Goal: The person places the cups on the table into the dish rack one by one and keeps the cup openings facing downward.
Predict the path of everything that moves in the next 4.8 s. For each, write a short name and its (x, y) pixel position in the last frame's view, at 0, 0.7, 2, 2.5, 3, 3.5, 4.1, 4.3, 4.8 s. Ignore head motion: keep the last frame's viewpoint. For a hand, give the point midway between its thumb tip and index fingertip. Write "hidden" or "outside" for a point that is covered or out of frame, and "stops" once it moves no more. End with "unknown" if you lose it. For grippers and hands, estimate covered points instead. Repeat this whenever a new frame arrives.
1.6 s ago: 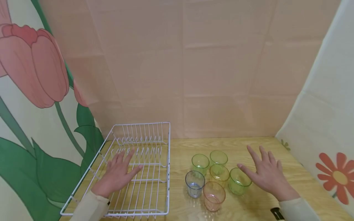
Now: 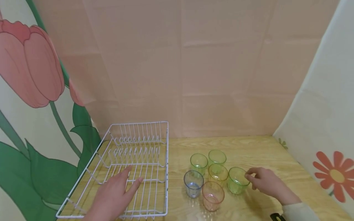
green translucent cup: (238, 180) (238, 179) (198, 169) (186, 178) (185, 176) (185, 174) (185, 171) (184, 171) (183, 173)
left hand: (147, 172) (148, 171) (184, 172) (189, 173) (187, 169) (189, 172) (187, 170) (185, 168) (185, 168)
right hand: (254, 176) (255, 174) (216, 164) (202, 171) (200, 165) (201, 164) (199, 164) (199, 165) (198, 169)

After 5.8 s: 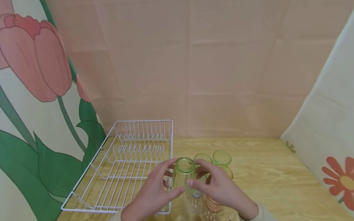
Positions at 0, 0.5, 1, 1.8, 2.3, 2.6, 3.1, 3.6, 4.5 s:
green translucent cup: (184, 176) (183, 176) (182, 177) (148, 155) (132, 147) (125, 149) (122, 155) (119, 160) (116, 160)
left hand: (191, 174) (192, 176) (192, 177) (156, 154) (138, 143) (132, 144) (128, 151) (125, 158) (121, 156)
right hand: (196, 172) (196, 175) (195, 178) (202, 178) (207, 181) stops

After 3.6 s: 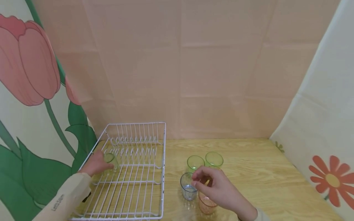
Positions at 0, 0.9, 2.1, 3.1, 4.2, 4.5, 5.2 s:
left hand: (117, 162) (113, 160) (115, 158) (127, 146) (153, 185) (155, 186) (157, 186)
right hand: (200, 182) (200, 183) (200, 183) (223, 159) (231, 159) stops

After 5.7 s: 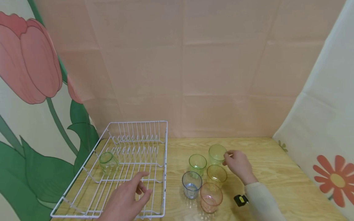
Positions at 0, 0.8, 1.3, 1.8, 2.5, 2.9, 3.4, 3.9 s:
green translucent cup: (217, 155) (205, 153) (192, 168) (185, 175) (186, 175) (185, 175) (184, 174) (182, 172)
left hand: (161, 184) (177, 177) (186, 171) (186, 172) (189, 175) (190, 176) (186, 173) (184, 171)
right hand: (234, 154) (222, 151) (208, 164) (201, 169) (203, 164) (202, 165) (200, 167) (199, 168)

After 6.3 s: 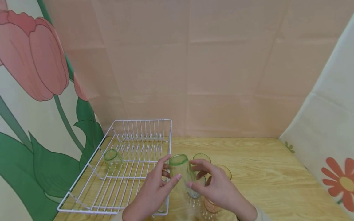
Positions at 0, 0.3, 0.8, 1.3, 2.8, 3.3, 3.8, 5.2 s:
green translucent cup: (181, 172) (181, 173) (181, 174) (181, 175) (163, 167) (149, 161) (138, 157) (132, 164)
left hand: (185, 164) (186, 164) (188, 167) (190, 169) (172, 163) (157, 154) (145, 151) (137, 158)

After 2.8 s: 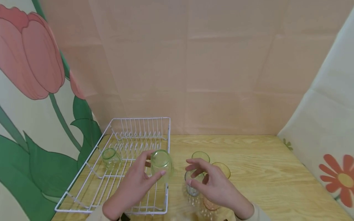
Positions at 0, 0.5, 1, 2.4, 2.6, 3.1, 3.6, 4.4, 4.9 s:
green translucent cup: (162, 166) (148, 160) (137, 156) (131, 163) (130, 163) (130, 161) (128, 161) stops
left hand: (171, 161) (156, 153) (144, 150) (136, 157) (135, 156) (134, 155) (132, 155) (133, 155) (135, 150)

